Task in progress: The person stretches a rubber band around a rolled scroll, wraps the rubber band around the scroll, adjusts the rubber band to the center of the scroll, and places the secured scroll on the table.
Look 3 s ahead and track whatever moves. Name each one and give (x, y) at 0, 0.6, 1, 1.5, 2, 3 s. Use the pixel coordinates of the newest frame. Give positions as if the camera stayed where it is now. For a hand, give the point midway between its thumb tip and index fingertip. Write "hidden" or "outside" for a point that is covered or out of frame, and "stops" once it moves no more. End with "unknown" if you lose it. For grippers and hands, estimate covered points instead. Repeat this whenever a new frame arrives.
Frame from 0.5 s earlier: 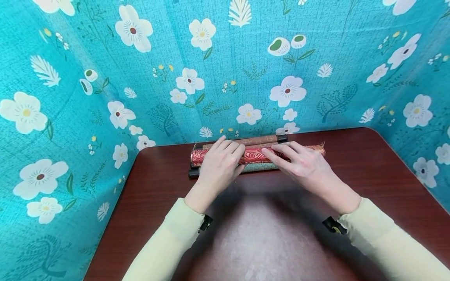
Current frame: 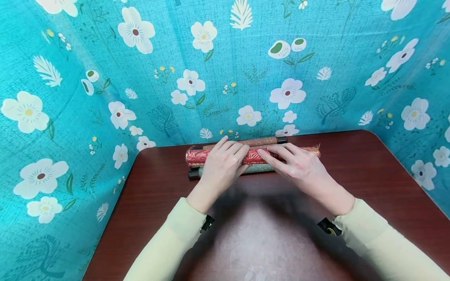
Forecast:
red patterned rolled scroll: (253, 155) (255, 154) (252, 156) (256, 155) (247, 167) (240, 181)
left hand: (252, 158) (247, 157) (253, 157) (251, 156) (232, 169) (221, 187)
right hand: (269, 156) (271, 154) (267, 155) (270, 156) (262, 167) (259, 181)

